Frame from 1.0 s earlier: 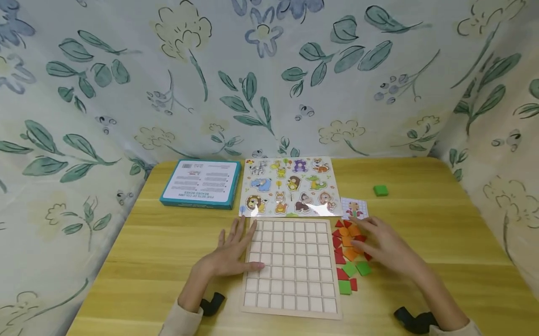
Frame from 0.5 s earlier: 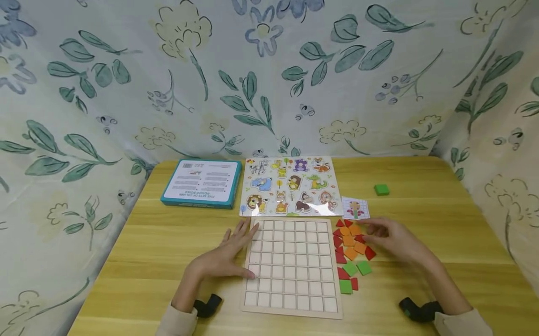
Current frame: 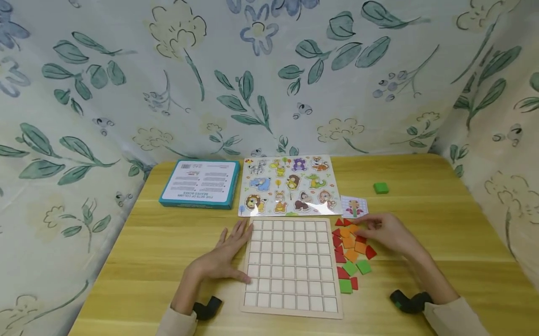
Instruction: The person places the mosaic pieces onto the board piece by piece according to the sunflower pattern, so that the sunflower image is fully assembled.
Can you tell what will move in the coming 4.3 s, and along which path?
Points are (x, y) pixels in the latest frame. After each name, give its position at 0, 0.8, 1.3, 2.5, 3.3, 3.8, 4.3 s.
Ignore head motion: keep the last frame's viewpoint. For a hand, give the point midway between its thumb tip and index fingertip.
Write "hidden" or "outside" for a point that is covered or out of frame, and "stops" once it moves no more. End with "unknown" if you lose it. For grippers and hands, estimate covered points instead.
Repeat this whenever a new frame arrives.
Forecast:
red triangle tile: (347, 222) (346, 223) (348, 224) (348, 224) (303, 235) (301, 235) (298, 235)
right hand: (359, 228) (351, 225) (351, 226) (351, 226) (306, 238) (304, 238) (301, 237)

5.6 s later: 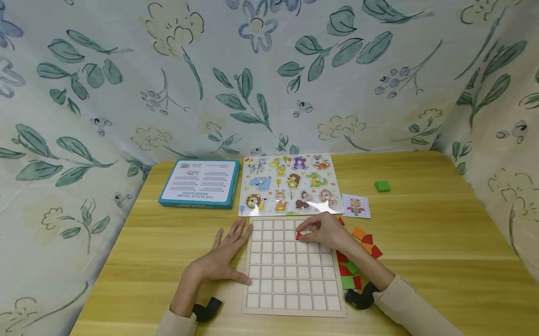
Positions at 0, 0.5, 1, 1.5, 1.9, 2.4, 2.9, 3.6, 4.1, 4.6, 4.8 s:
orange square tile: hidden hidden (357, 233) (354, 230) (353, 228) (347, 225) (296, 233) (291, 235) stops
right hand: (302, 236) (343, 227) (362, 233) (361, 232) (359, 232) (352, 228) (302, 235) (295, 236) (294, 237) (325, 225) (337, 223)

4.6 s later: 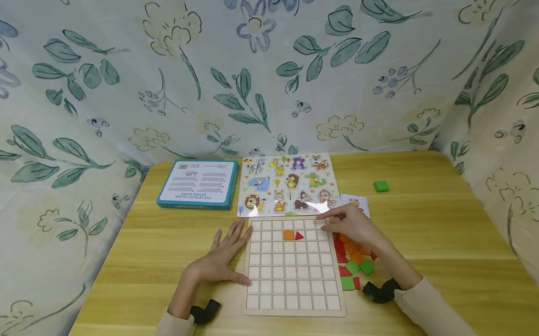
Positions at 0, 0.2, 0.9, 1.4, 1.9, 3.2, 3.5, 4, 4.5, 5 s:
red triangle tile: (338, 222) (338, 222) (340, 223) (341, 221) (317, 225) (277, 236) stops
right hand: (324, 225) (336, 223) (346, 225) (346, 223) (323, 226) (281, 239) (282, 239) (282, 238) (282, 238) (296, 237)

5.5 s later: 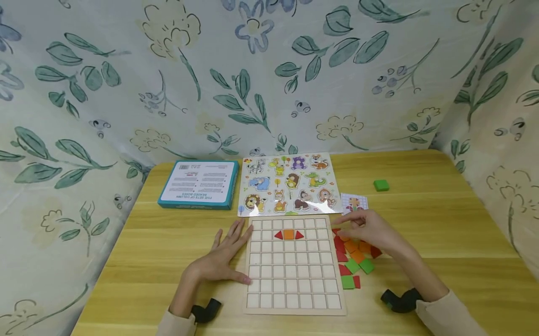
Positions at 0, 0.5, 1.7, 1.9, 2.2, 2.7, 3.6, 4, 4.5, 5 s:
orange square tile: (351, 245) (351, 245) (355, 238) (354, 238) (353, 237) (332, 236) (301, 246) stops
right hand: (341, 230) (354, 236) (361, 238) (361, 240) (360, 239) (338, 239) (307, 248) (306, 246) (350, 228) (348, 233)

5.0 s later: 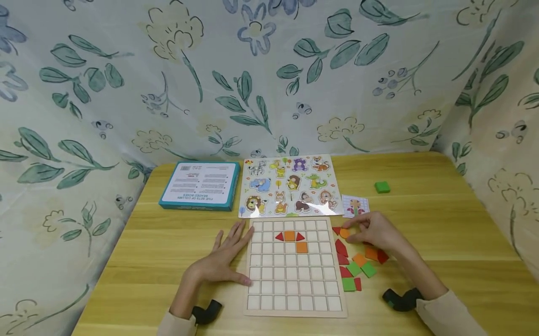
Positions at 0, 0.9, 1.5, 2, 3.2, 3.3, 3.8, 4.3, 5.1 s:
orange round tile: (344, 232) (296, 246) (293, 246) stops
red triangle tile: (336, 230) (336, 230) (336, 230) (336, 230) (336, 230) (336, 230) (336, 230) (339, 230) (328, 237)
right hand: (350, 235) (300, 249) (296, 248) (295, 249) (340, 236) (348, 235) (352, 232) (342, 233) (328, 241)

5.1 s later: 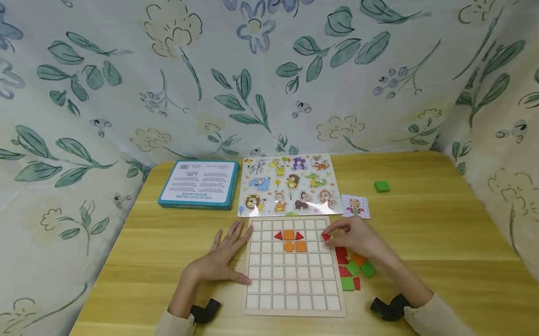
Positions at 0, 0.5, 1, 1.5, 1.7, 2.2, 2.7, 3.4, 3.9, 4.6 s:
red triangle tile: (327, 237) (303, 257) stops
orange square tile: (359, 259) (359, 259) (359, 259) (359, 259) (359, 259) (359, 259) (357, 257) (351, 242) (339, 238) (293, 259)
right hand: (327, 241) (304, 260) (302, 258) (305, 255) (319, 247) (348, 245) (360, 251) (358, 244) (346, 240) (301, 262)

